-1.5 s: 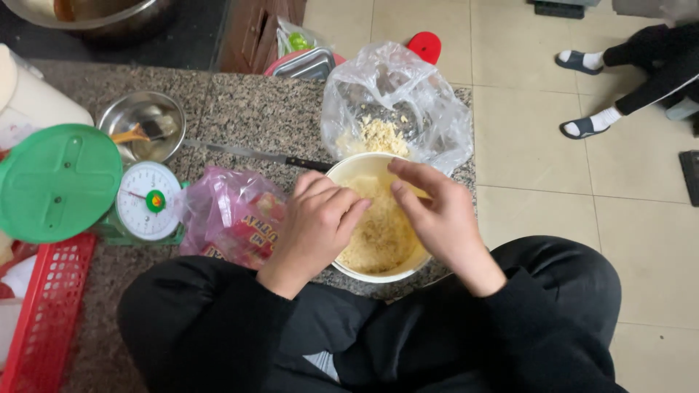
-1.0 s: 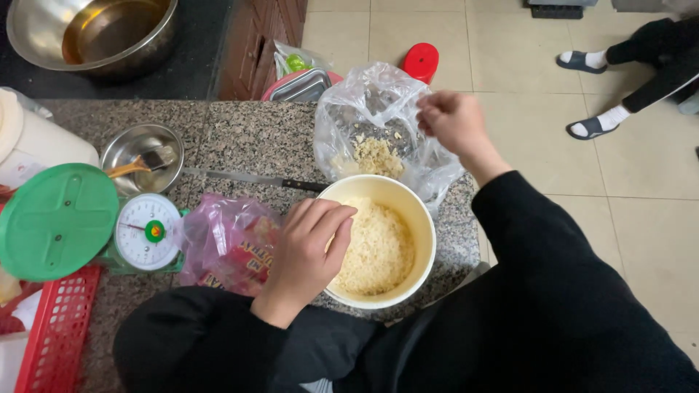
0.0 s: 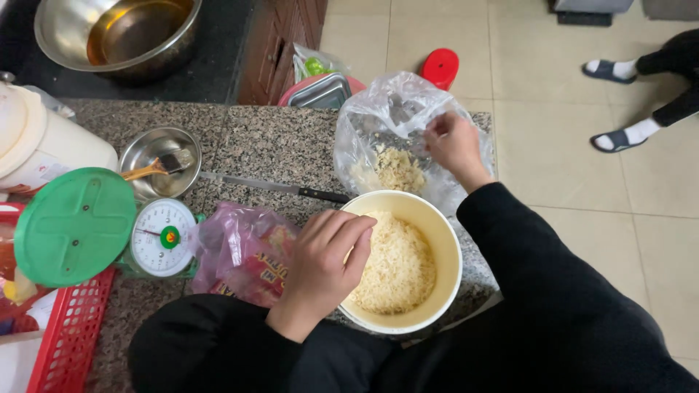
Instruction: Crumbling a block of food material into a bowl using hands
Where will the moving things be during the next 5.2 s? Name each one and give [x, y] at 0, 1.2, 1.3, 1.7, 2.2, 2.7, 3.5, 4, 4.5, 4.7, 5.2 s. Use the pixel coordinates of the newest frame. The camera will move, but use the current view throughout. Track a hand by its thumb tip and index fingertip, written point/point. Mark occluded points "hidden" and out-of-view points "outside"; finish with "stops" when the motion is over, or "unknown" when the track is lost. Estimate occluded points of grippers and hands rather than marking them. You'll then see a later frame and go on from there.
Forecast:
small pale food piece: hidden [379, 235] [380, 236] [377, 238] [374, 233] [377, 234] [389, 221] [381, 232] [407, 213] [401, 215] [376, 229]
left hand: [369, 229]/[378, 222] [370, 239]/[377, 234] [370, 238]/[375, 234] [368, 237]/[378, 234] [369, 236]/[372, 235] [367, 236]/[368, 238] [359, 234]/[357, 240] [373, 239]/[373, 224] [359, 226]/[363, 229] [361, 228]/[364, 228] [367, 234]/[370, 237]
right hand: [426, 134]/[430, 131] [385, 240]/[381, 215] [389, 238]/[381, 219] [389, 229]/[378, 241] [377, 241]/[377, 239] [382, 234]/[379, 235] [409, 220]/[399, 224] [395, 231]/[389, 236] [416, 220]/[412, 215] [406, 225]/[407, 201] [378, 238]/[381, 230]

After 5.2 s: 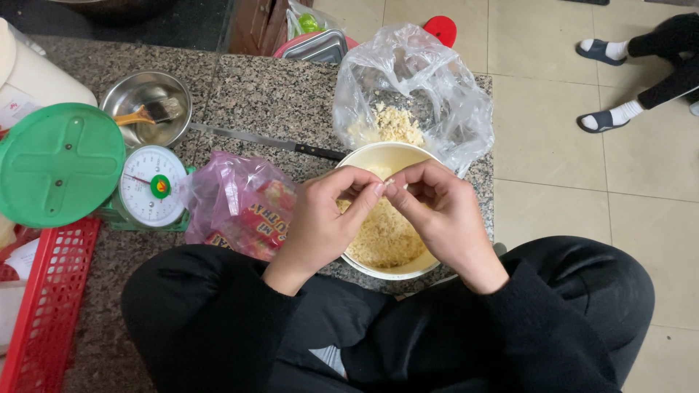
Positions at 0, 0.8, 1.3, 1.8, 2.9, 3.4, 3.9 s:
small pale food piece: [387, 183] [392, 182] [408, 170] [384, 185] [387, 178] [388, 182] [394, 174]
right hand: [388, 194]/[391, 187] [396, 178]/[396, 182] [411, 164]/[403, 173] [395, 188]/[381, 199] [390, 188]/[388, 189] [392, 187]/[390, 191] [398, 178]/[396, 183]

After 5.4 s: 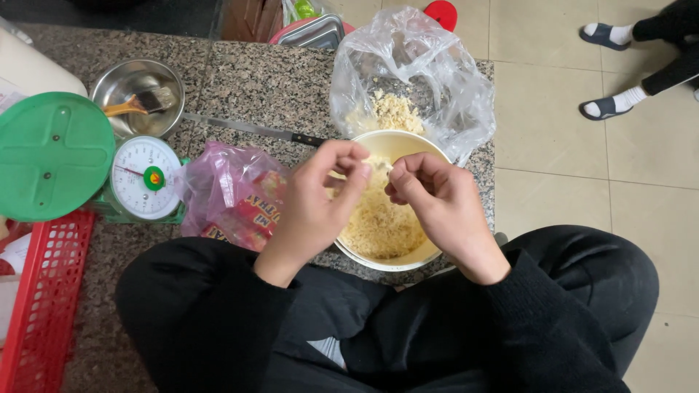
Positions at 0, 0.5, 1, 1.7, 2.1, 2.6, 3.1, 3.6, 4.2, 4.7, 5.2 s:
left hand: [364, 168]/[368, 159] [368, 168]/[374, 180] [378, 181]/[375, 186] [375, 178]/[376, 177] [357, 167]/[359, 173] [371, 172]/[375, 175] [364, 168]/[366, 173] [350, 160]/[354, 169] [366, 165]/[370, 171] [376, 175]/[375, 180] [378, 183]/[379, 179]
right hand: [396, 174]/[388, 180] [398, 166]/[393, 174] [387, 183]/[386, 189] [383, 180]/[385, 184] [399, 167]/[391, 171] [387, 174]/[384, 177] [395, 171]/[384, 177] [400, 164]/[393, 170] [405, 163]/[403, 164] [498, 116]/[478, 115] [517, 106]/[501, 98]

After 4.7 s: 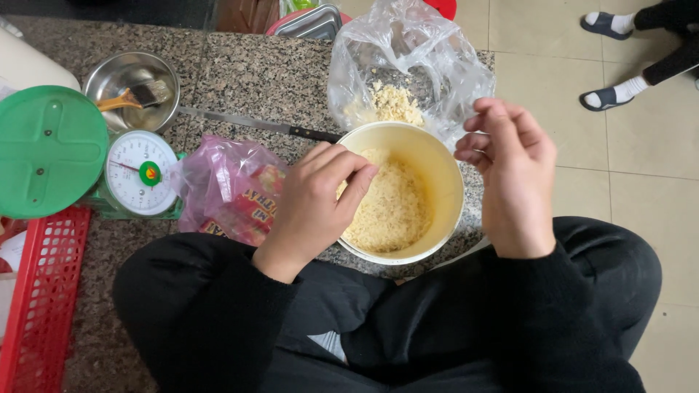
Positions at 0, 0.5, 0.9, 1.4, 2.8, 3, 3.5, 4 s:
pale fibrous food chunk: hidden hidden hidden hidden [433, 91] [438, 77] [421, 180] [405, 187]
left hand: [374, 170]/[372, 174] [376, 178]/[376, 173] [378, 175]/[376, 174] [381, 175]/[383, 169] [380, 181]/[382, 173] [385, 175]/[386, 171] [389, 179]/[393, 157] [373, 169]/[379, 172]
right hand: [498, 108]/[477, 106] [517, 97]/[500, 89] [493, 45]/[475, 45] [399, 129]/[411, 111] [449, 77]/[441, 72] [469, 41]/[434, 49] [435, 134]/[393, 149] [407, 152]/[383, 157]

